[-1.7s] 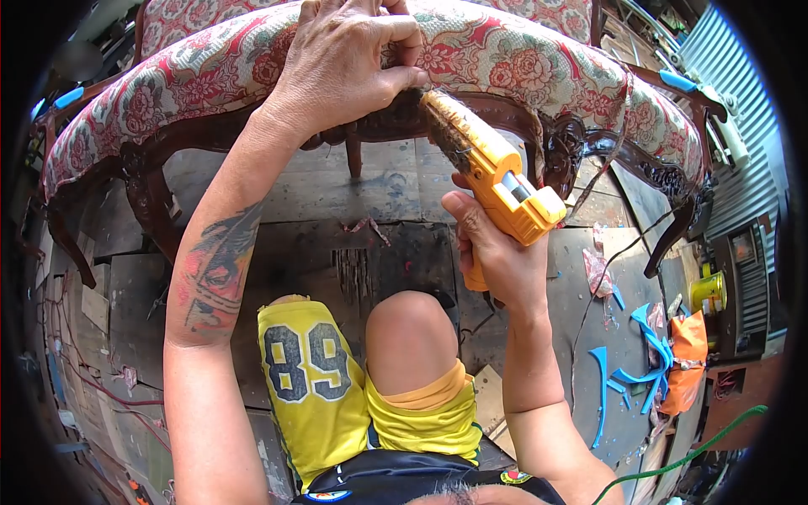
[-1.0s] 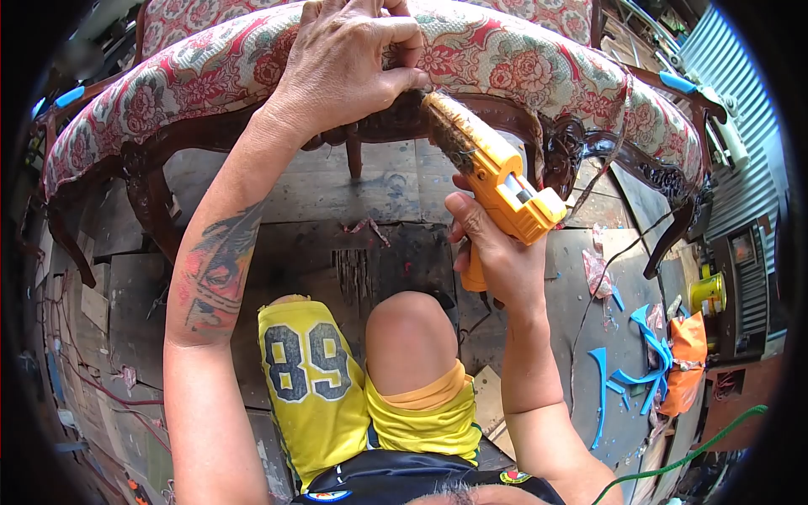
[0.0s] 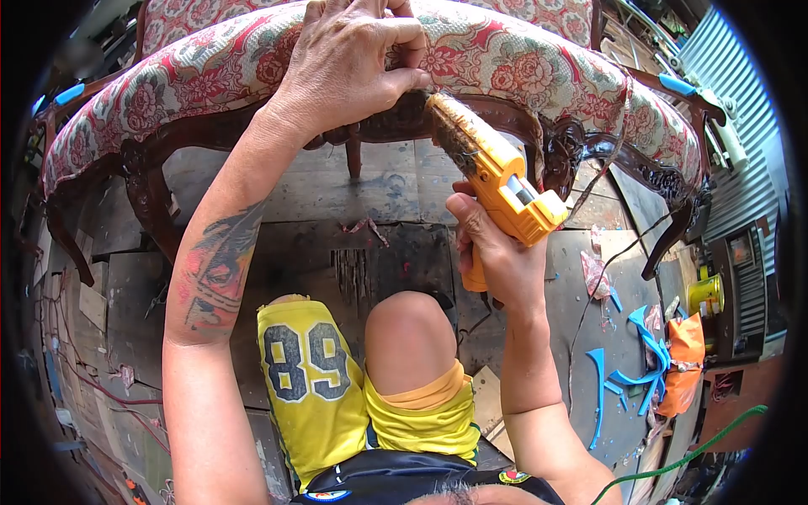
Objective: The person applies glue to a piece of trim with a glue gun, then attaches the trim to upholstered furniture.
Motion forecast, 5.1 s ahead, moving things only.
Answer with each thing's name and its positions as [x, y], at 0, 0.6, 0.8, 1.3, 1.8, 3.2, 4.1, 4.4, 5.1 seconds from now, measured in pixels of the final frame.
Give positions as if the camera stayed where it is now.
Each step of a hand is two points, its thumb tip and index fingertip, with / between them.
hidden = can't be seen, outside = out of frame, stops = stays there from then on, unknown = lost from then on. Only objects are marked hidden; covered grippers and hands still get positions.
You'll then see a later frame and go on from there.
yellow hot glue gun: [497, 174] [498, 175] [497, 175] [501, 176] [502, 174] [515, 194] [568, 447] [480, 471] [512, 465]
floral fabric trim cord: [539, 135] [539, 135] [539, 135] [539, 136] [538, 136] [541, 138] [553, 168] [552, 172] [445, 90]
left hand: [419, 78]/[404, 60] [420, 82]/[405, 62] [420, 79]/[403, 61] [421, 78]/[408, 61] [420, 77]/[405, 56] [415, 81]/[406, 57] [400, 91]/[407, 71] [407, 106]/[408, 78] [418, 77]/[402, 66]
right hand: [447, 201]/[455, 186] [448, 200]/[454, 189] [447, 201]/[455, 190] [452, 201]/[460, 193] [452, 200]/[461, 190] [474, 217]/[482, 185] [560, 439]/[564, 447] [484, 463]/[485, 472] [485, 89]/[482, 84]

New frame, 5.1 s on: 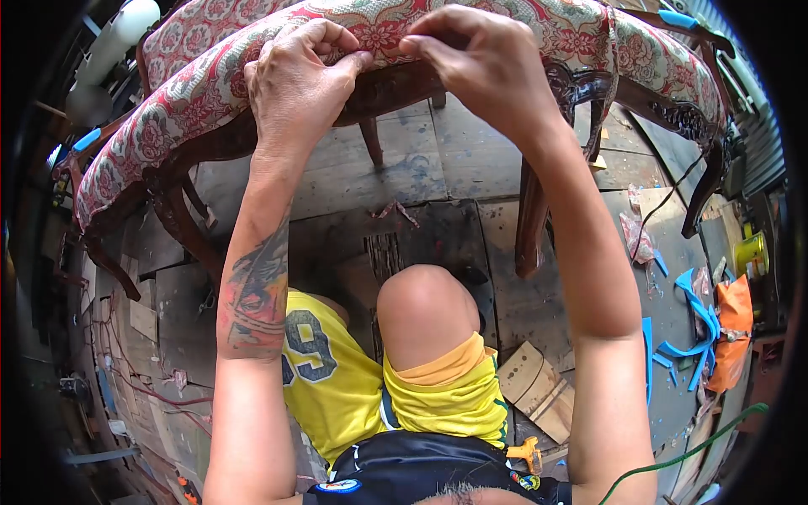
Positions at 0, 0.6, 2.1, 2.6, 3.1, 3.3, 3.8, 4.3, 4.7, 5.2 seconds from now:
floral fabric trim cord: [389, 61] [378, 63] [377, 63] [379, 65] [379, 66] [365, 67] [366, 65] [523, 113] stops
left hand: [366, 56]/[349, 50] [364, 61]/[343, 59] [365, 61]/[348, 58] [366, 61]/[348, 58] [368, 64]/[356, 47] [341, 62]/[345, 47] [349, 115]/[373, 72] [366, 108]/[385, 79] [366, 107]/[388, 74] [375, 106]/[392, 70]
right hand: [417, 47]/[417, 44] [395, 50]/[404, 44] [398, 48]/[408, 45] [399, 48]/[409, 42] [401, 46]/[401, 40] [402, 46]/[400, 40] [400, 47]/[402, 44] [407, 41]/[409, 35] [421, 41]/[415, 35] [419, 39]/[414, 34]

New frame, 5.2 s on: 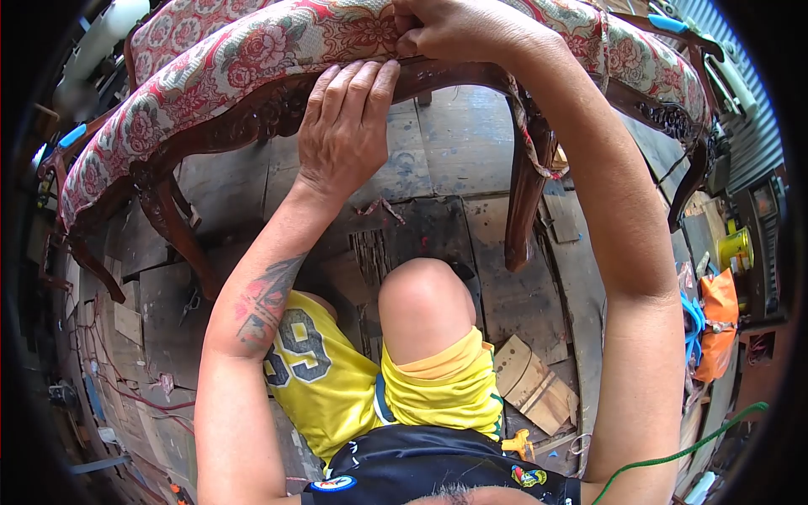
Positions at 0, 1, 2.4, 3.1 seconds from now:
floral fabric trim cord: [518, 109] [521, 128] [366, 61] [521, 120]
left hand: [374, 99]/[394, 64] [322, 78]/[317, 58] [356, 65]/[332, 57] [375, 109]/[374, 81]
right hand: [422, 35]/[415, 30] [395, 49]/[409, 32] [396, 49]/[414, 20] [410, 46]/[413, 44]

